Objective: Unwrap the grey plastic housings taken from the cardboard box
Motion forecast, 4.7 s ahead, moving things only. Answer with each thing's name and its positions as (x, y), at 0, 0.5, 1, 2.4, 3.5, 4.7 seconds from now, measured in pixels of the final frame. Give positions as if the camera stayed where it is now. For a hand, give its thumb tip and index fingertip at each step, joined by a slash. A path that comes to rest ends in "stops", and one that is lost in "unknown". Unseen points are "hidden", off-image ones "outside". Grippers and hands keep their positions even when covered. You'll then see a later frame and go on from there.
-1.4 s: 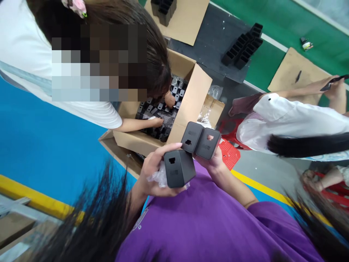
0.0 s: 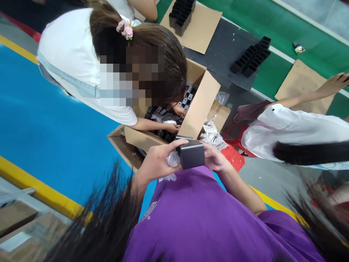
grey plastic housing: (191, 155) (194, 153) (174, 138) (202, 141) (198, 141) (192, 117)
wad of clear plastic wrap: (171, 163) (168, 160) (164, 150) (194, 154) (187, 146) (189, 128)
pair of grey plastic housings: (184, 140) (178, 150) (220, 138) (223, 140) (211, 140) (244, 71)
left hand: (186, 163)/(187, 144) (181, 161)/(178, 136) (178, 145)/(170, 129) (205, 152)/(204, 129) (199, 149)/(198, 131) (193, 123)/(185, 113)
right hand: (198, 154)/(190, 147) (195, 149)/(189, 145) (215, 129)/(209, 130) (215, 132)/(210, 133) (210, 138)/(198, 137) (242, 69)/(241, 65)

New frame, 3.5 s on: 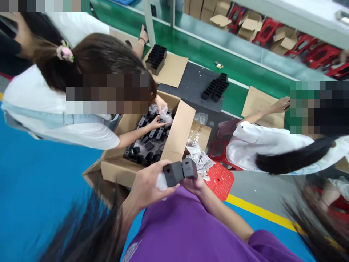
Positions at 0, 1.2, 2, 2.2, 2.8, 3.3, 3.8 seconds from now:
grey plastic housing: (173, 174) (170, 147) (170, 172) (163, 184) (152, 194) (147, 206) (146, 207)
wad of clear plastic wrap: (162, 182) (168, 159) (157, 188) (147, 202) (136, 214) (134, 215) (133, 216)
pair of grey plastic housings: (189, 168) (214, 98) (203, 112) stops
left hand: (175, 182)/(172, 164) (172, 153)/(163, 144) (176, 184)/(166, 161) (168, 199)/(157, 174) (154, 206)/(148, 186) (152, 207)/(147, 197) (151, 207)/(146, 199)
right hand: (188, 166)/(178, 166) (212, 98)/(211, 95) (172, 189)/(167, 166) (165, 203)/(161, 176) (152, 220)/(152, 187) (145, 235)/(145, 193) (144, 237)/(145, 203)

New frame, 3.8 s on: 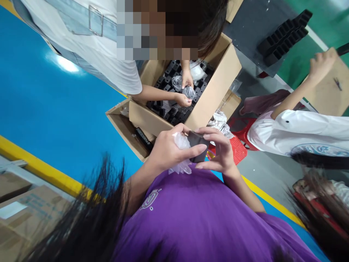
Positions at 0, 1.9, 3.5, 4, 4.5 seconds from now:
grey plastic housing: (198, 146) (198, 140) (199, 142) (199, 142) (184, 132)
wad of clear plastic wrap: (181, 151) (175, 159) hidden (177, 162) (174, 149)
left hand: (207, 147)/(191, 140) (194, 159)/(200, 121) unknown
right hand: (193, 171)/(205, 140) (190, 156)/(209, 135) (191, 157)/(211, 132) (191, 160)/(209, 132) (183, 148)/(188, 126)

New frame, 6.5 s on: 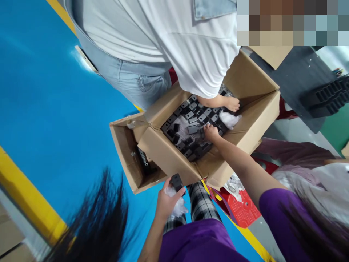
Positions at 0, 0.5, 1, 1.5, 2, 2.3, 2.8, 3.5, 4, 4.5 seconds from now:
grey plastic housing: (177, 183) (174, 181) (175, 182) (175, 182) (175, 182) (175, 181) (173, 181) (182, 178) outside hidden
pair of grey plastic housings: hidden hidden hidden hidden hidden (198, 131) (194, 135) (216, 152) hidden hidden
left hand: (183, 188)/(176, 178) (180, 186)/(172, 178) (180, 187)/(173, 178) (181, 186)/(174, 178) (181, 185)/(175, 178) (181, 185)/(175, 178) (180, 186)/(173, 177) (187, 187)/(181, 169) unknown
right hand: (205, 138)/(204, 129) (202, 138)/(199, 128) (188, 132)/(185, 133) (196, 132)/(194, 131) (205, 128)/(202, 125) (199, 139)/(201, 126) (197, 142)/(198, 128) (215, 164)/(216, 139) unknown

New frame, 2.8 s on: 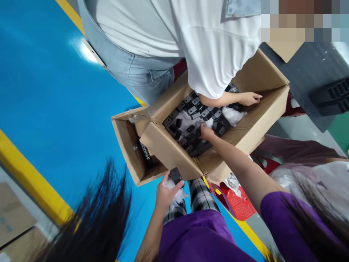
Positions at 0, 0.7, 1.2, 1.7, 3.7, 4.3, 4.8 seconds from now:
grey plastic housing: (176, 176) (185, 175) outside hidden hidden hidden hidden
wad of clear plastic wrap: (176, 194) (186, 198) hidden hidden hidden hidden hidden
pair of grey plastic housings: (197, 131) (220, 150) outside outside outside outside outside
left hand: (183, 181)/(175, 172) (191, 184)/(185, 166) unknown
right hand: (200, 138)/(201, 124) (219, 162)/(221, 137) unknown

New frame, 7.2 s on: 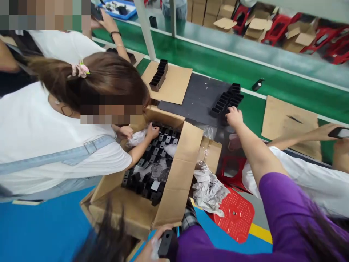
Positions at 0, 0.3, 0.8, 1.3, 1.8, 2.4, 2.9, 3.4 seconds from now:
grey plastic housing: (168, 245) (171, 240) (159, 261) outside outside outside outside outside
wad of clear plastic wrap: (156, 249) outside outside outside outside outside outside outside
right hand: (222, 113)/(224, 119) (226, 112)/(224, 112) (153, 164)/(155, 161) (154, 167)/(155, 159) (157, 163)/(158, 159) (156, 163)/(158, 158) (147, 174)/(145, 171) (160, 175)/(160, 171)

